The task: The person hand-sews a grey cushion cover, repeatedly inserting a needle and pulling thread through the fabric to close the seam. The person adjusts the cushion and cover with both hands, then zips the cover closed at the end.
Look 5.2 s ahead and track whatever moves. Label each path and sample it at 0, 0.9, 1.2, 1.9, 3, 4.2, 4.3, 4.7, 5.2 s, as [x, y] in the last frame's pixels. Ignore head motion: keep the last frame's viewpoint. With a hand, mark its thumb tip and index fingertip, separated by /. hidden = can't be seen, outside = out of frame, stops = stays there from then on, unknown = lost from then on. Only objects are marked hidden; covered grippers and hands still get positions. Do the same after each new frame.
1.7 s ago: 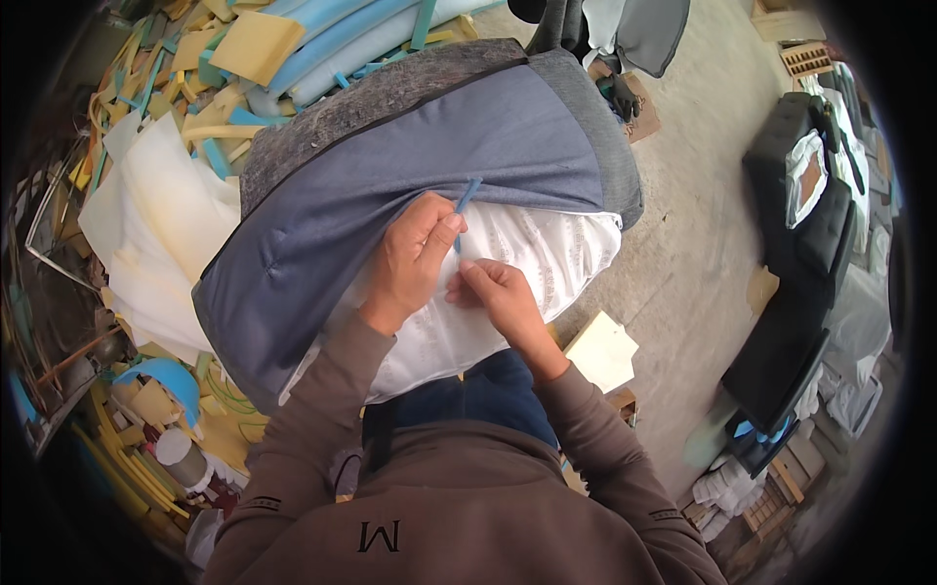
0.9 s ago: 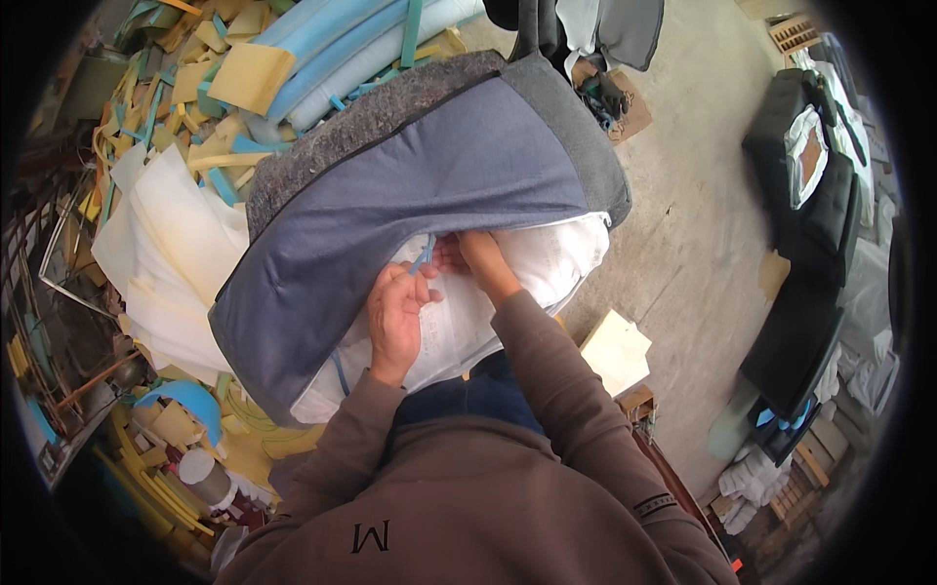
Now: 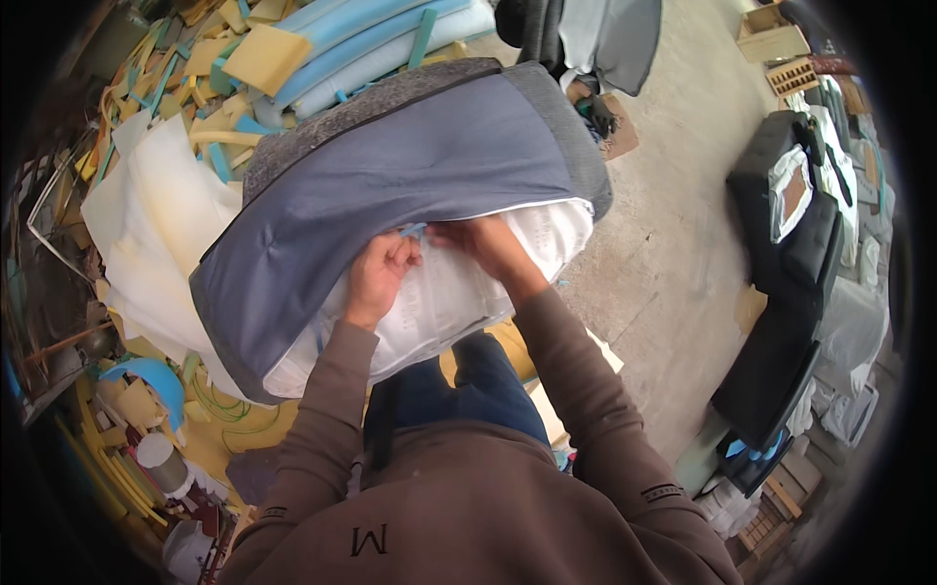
cushion with blue-grey zippered cover: [406, 219] [393, 233] [391, 234] [387, 234] [369, 232] [392, 234] [394, 234] [408, 225] [398, 197]
thin blue fabric strap: [414, 231] [442, 225] [442, 215] [427, 244] [423, 229] [486, 172] [482, 181] [475, 200] [489, 197]
left hand: [391, 233]/[386, 256] [424, 374]/[418, 366] [427, 454]/[418, 459] [306, 455]/[328, 466] [342, 428]/[365, 420] [417, 484]/[410, 492] [396, 469]/[388, 476] [402, 264]/[400, 240] [382, 200]/[369, 188]
right hand: [458, 203]/[437, 208] [433, 201]/[421, 222] [433, 191]/[420, 213] [427, 224]/[419, 217] [417, 209]/[410, 199] [455, 185]/[435, 208] [453, 190]/[434, 212] [458, 218]/[442, 237] [464, 208]/[448, 238]

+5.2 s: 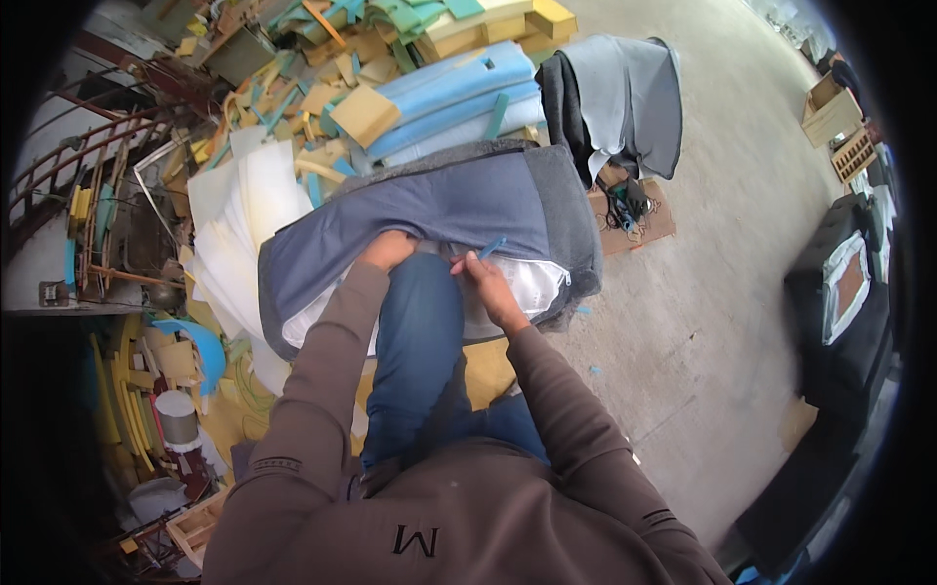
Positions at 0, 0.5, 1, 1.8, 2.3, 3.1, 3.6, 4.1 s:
cushion with blue-grey zippered cover: [427, 238] [423, 227] [425, 240] [422, 266] [437, 256] [417, 248] [419, 245] [424, 243]
thin blue fabric strap: [492, 247] [499, 220] [472, 248] [472, 276] [460, 272] [429, 245] [453, 231] [455, 242]
left hand: [419, 241]/[415, 232] [438, 241]/[435, 228] [427, 241]/[427, 248] [288, 435]/[321, 456] [370, 335]/[391, 373] [436, 250]/[438, 243] [436, 223]/[438, 239] [430, 218]/[436, 235]
right hand: [469, 251]/[454, 274] [481, 220]/[461, 238] [452, 246]/[444, 268] [460, 275]/[457, 295] [467, 269]/[452, 274] [436, 246]/[434, 251] [465, 255]/[471, 252] [457, 258]/[470, 250]

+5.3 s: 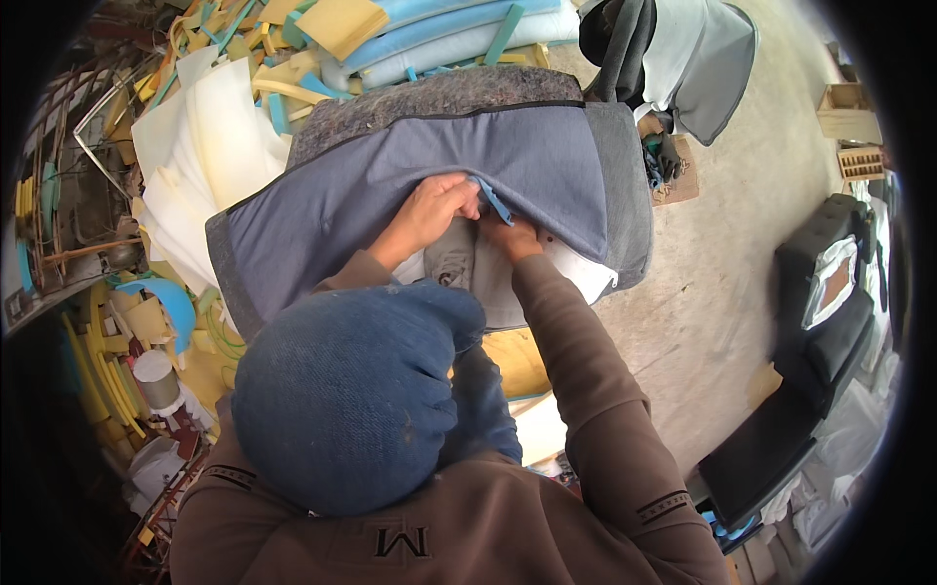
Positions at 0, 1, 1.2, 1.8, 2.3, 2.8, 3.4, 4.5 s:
cushion with blue-grey zippered cover: [432, 205] [429, 212] [429, 215] [431, 222] [464, 215] [480, 216] [476, 214] [456, 218]
thin blue fabric strap: [493, 202] [489, 203] [487, 209] [414, 230] [444, 243] [459, 228] [447, 253] hidden
left hand: [470, 182]/[468, 208] [468, 187]/[466, 212] [466, 192]/[465, 215] [430, 226]/[430, 251] [467, 263]/[437, 294] [472, 199]/[486, 184] [474, 217]/[470, 202] [467, 221]/[461, 218]
right hand: [480, 208]/[488, 200] [475, 204]/[487, 200] [474, 206]/[486, 204] [507, 190]/[487, 199] [459, 220]/[445, 217] [463, 233]/[451, 237] [462, 254]/[455, 251] [465, 281]/[463, 293]

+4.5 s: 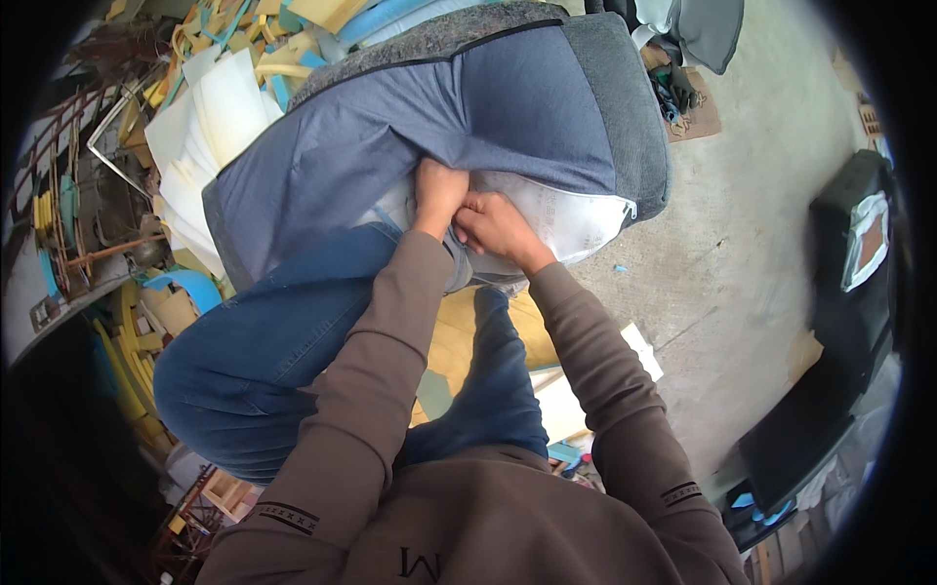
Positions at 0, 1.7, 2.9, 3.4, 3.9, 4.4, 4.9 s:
thin blue fabric strap: hidden [456, 217] [468, 198] [467, 184] [465, 170] [456, 162] [447, 154]
left hand: [462, 159]/[456, 157] [461, 159]/[462, 160] [463, 153]/[467, 149] [466, 149]/[472, 152] [461, 143]/[467, 154] [458, 150]/[445, 137] [452, 136]/[443, 127]
right hand: [458, 216]/[459, 230] [471, 152]/[467, 157] [483, 201]/[488, 206] [452, 197]/[466, 181] [478, 165]/[468, 155] [480, 148]/[481, 139] [471, 146]/[470, 133]

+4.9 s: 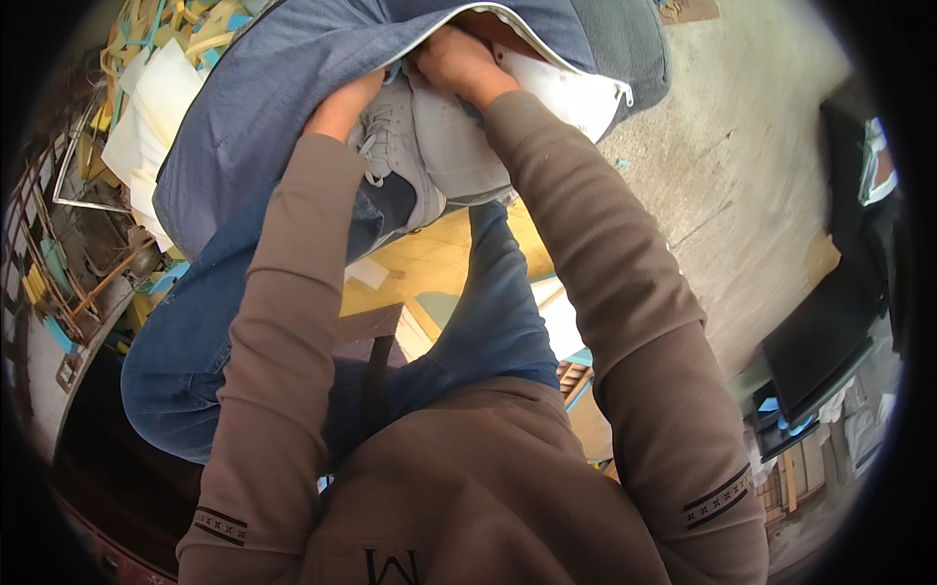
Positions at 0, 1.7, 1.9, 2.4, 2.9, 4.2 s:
thin blue fabric strap: [392, 72] [415, 104] [413, 107] [392, 74] hidden hidden
left hand: [394, 51]/[383, 43] [382, 61]/[376, 62] [381, 59]/[374, 59] [390, 57]/[383, 59] [396, 59]/[389, 67] [408, 54]/[404, 51]
right hand: [414, 56]/[412, 42] [393, 66]/[390, 87] [387, 63]/[384, 81] [401, 92]/[403, 90] [394, 65]/[382, 71] [404, 67]/[413, 73]

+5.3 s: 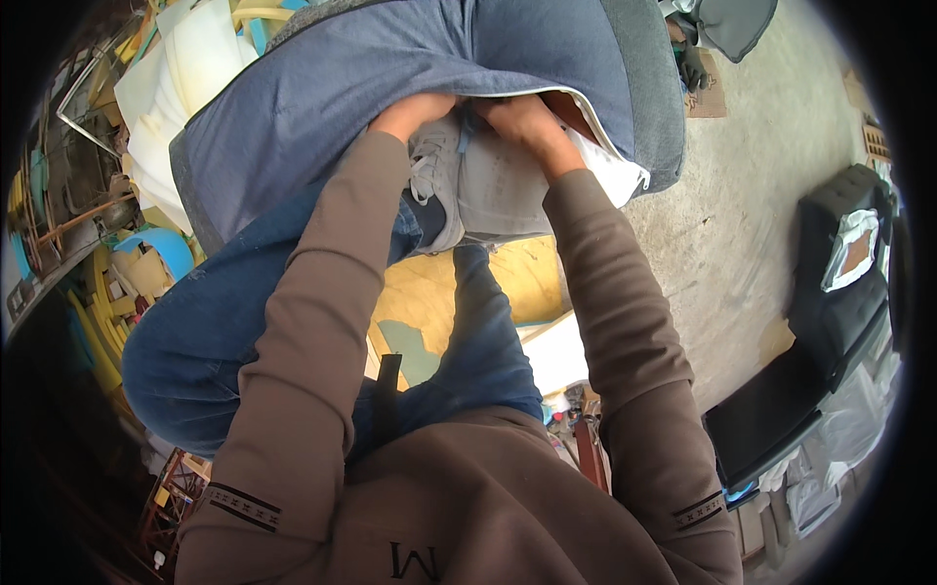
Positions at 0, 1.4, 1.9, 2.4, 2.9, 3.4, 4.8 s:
cushion with blue-grey zippered cover: [432, 105] [420, 113] stops
thin blue fabric strap: [466, 132] [462, 130] [458, 100] [465, 126] [460, 103] [458, 99] hidden
left hand: [461, 90]/[455, 80] [469, 94]/[465, 80] [460, 113]/[452, 115] [550, 134]/[527, 111] [458, 115]/[446, 108] [463, 112]/[454, 108] [464, 111]/[467, 114]
right hand: [468, 102]/[469, 83] [470, 74]/[466, 62] [461, 76]/[466, 73] [460, 85]/[471, 71] stops

